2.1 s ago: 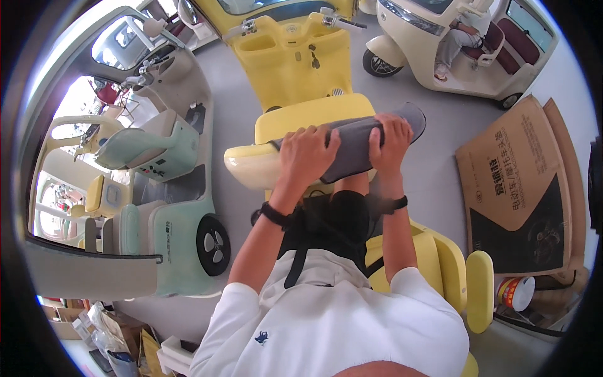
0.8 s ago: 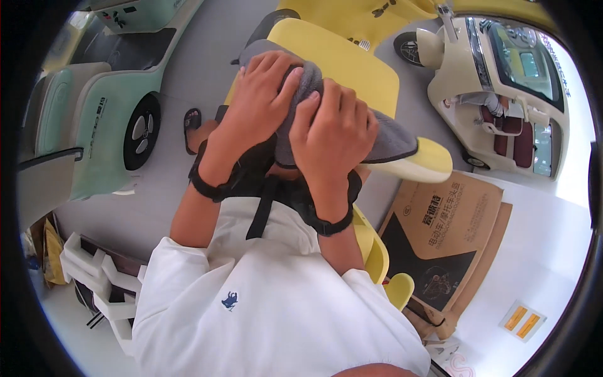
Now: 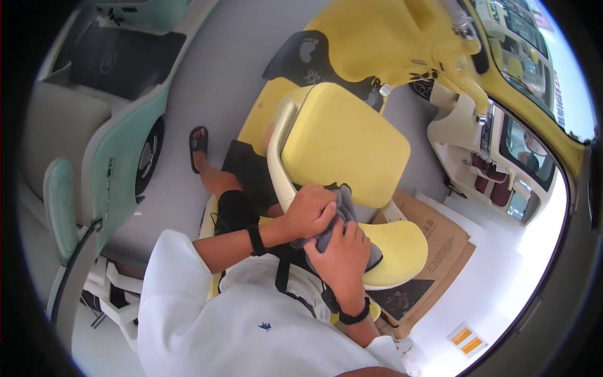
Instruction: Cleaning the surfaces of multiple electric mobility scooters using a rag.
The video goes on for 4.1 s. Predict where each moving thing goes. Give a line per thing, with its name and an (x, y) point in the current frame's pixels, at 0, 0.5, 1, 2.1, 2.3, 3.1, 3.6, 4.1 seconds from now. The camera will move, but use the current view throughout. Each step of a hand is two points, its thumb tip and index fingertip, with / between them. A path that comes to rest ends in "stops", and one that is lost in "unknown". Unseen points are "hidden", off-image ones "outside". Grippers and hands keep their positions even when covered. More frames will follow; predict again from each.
gray and blue cleaning rag: (341, 219) (322, 206) (322, 198) (340, 242) (339, 238) (321, 209) (290, 138) outside
left hand: (335, 207)/(329, 205) (315, 182)/(309, 185) (322, 217)/(315, 204) (322, 229)/(328, 224) (318, 219)/(321, 212) (292, 210)/(306, 198) (285, 136)/(287, 131) outside
right hand: (315, 239)/(339, 226) (300, 210)/(317, 198) (315, 246)/(340, 208) (320, 274)/(354, 249) (317, 274)/(351, 245) (301, 225)/(318, 207) (293, 146)/(297, 140) (416, 23)/(431, 31)

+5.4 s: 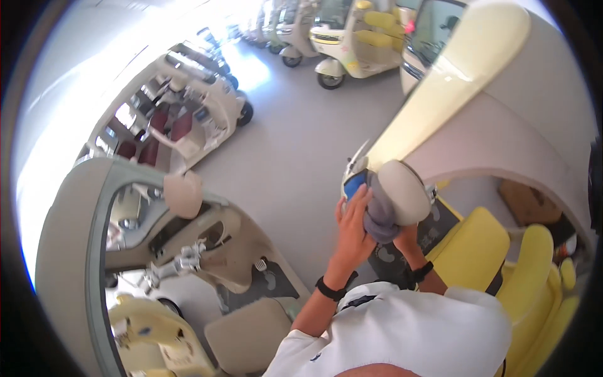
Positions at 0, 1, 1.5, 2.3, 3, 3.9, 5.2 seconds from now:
gray and blue cleaning rag: (374, 205) (360, 198) (361, 203) (354, 213) (361, 164) (332, 99) (302, 62)
left hand: (376, 221)/(372, 189) (353, 188)/(356, 178) (362, 197)/(365, 189) (357, 199)/(363, 189) (356, 161)/(361, 171) (342, 95)/(342, 100) (299, 66)/(300, 67)
right hand: (388, 211)/(392, 195) (366, 198)/(371, 186) (363, 211)/(371, 197) (338, 232)/(339, 233) (345, 162)/(345, 170) (322, 96)/(333, 103) (307, 56)/(307, 57)

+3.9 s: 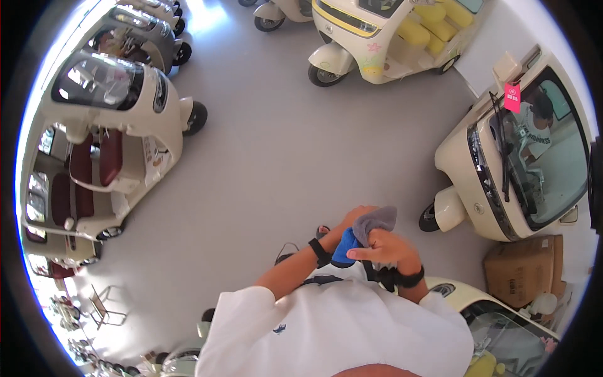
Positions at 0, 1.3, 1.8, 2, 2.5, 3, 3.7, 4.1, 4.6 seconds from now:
gray and blue cleaning rag: (363, 234) (302, 57) (269, 7) outside (240, 1) outside outside outside outside
left hand: (379, 226)/(376, 222) (295, 62)/(296, 61) (261, 10)/(258, 10) (267, 12)/(264, 14) outside outside outside outside outside
right hand: (350, 248)/(362, 248) (314, 52)/(315, 54) (278, 2)/(276, 3) outside (259, 3)/(258, 5) outside outside outside outside

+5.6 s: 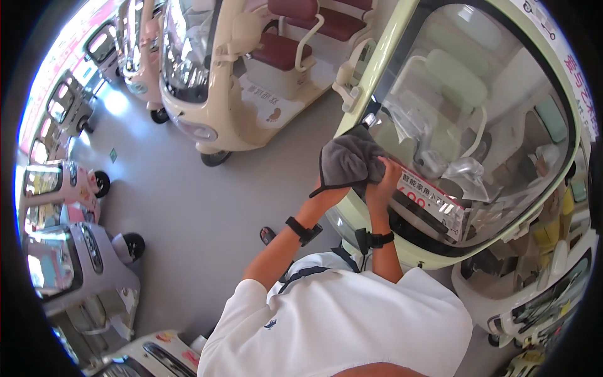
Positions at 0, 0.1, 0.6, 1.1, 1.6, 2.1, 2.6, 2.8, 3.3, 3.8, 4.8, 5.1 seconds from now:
gray and blue cleaning rag: (351, 160) (350, 166) (358, 167) (354, 208) (328, 191) (360, 137) (409, 94) (408, 111) (414, 107) (393, 111) (383, 66) (335, 27)
left hand: (353, 172)/(352, 157) (347, 169)/(349, 156) (353, 164)/(353, 165) (326, 206)/(333, 217) (331, 169)/(338, 191) (362, 127)/(372, 132) (404, 88)/(405, 85) (397, 103)/(399, 106) (401, 84)/(413, 86) (389, 96)/(398, 102) unknown
right hand: (373, 174)/(380, 160) (373, 176)/(378, 161) (377, 173)/(387, 164) (374, 198)/(387, 201) (332, 199)/(340, 209) (356, 152)/(367, 148) (414, 108)/(421, 107) (411, 118)/(415, 116) (412, 125)/(412, 129) (390, 123)/(395, 125) (372, 61)/(376, 63) (338, 16)/(344, 17)

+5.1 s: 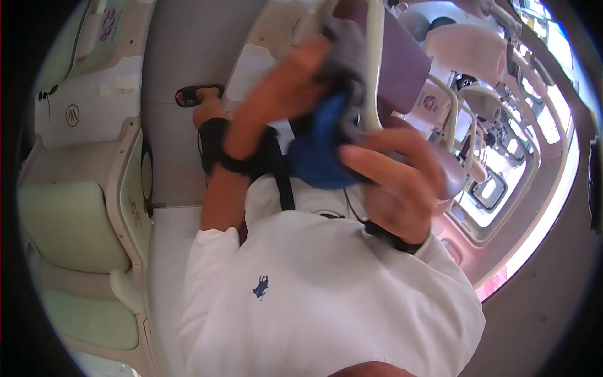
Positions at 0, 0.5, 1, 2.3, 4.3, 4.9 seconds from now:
gray and blue cleaning rag: (330, 118) (403, 148) (416, 130) (430, 149) (428, 139) (438, 158)
left hand: (311, 86)/(324, 51) (380, 162)/(380, 129) (399, 159)/(417, 143) (423, 172)/(432, 171) unknown
right hand: (358, 164)/(343, 153) (465, 195)/(455, 209) (423, 141)/(435, 137) (441, 149)/(448, 143) (458, 144)/(452, 135) (425, 138)/(426, 135)

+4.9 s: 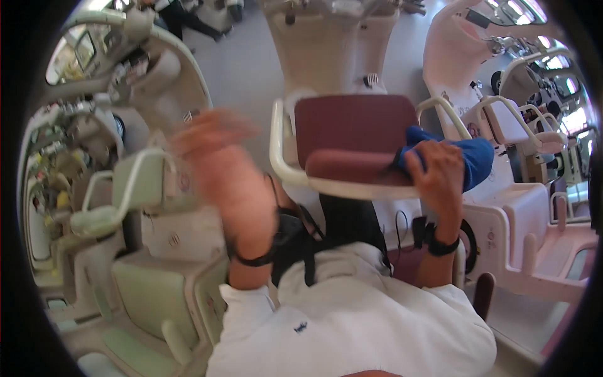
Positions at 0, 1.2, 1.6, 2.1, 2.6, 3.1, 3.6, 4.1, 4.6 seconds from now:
gray and blue cleaning rag: (452, 160) (335, 139) (356, 143) (327, 139) (340, 140) (300, 141) (286, 137) (279, 142) (282, 142)
left hand: (245, 158)/(243, 140) (247, 157)/(243, 159) (308, 149)/(302, 145) (373, 127)/(366, 119) (311, 142)/(309, 132) (279, 143)/(284, 141) (272, 156)/(271, 144) (276, 155)/(262, 132) (274, 144)/(274, 123)
right hand: (412, 153)/(422, 151) (289, 144)/(313, 126) (333, 159)/(340, 148) (387, 132)/(394, 127) (323, 178)/(326, 140) (289, 153)/(295, 147) (277, 182)/(271, 154) (272, 210)/(271, 193) (255, 186)/(259, 170)

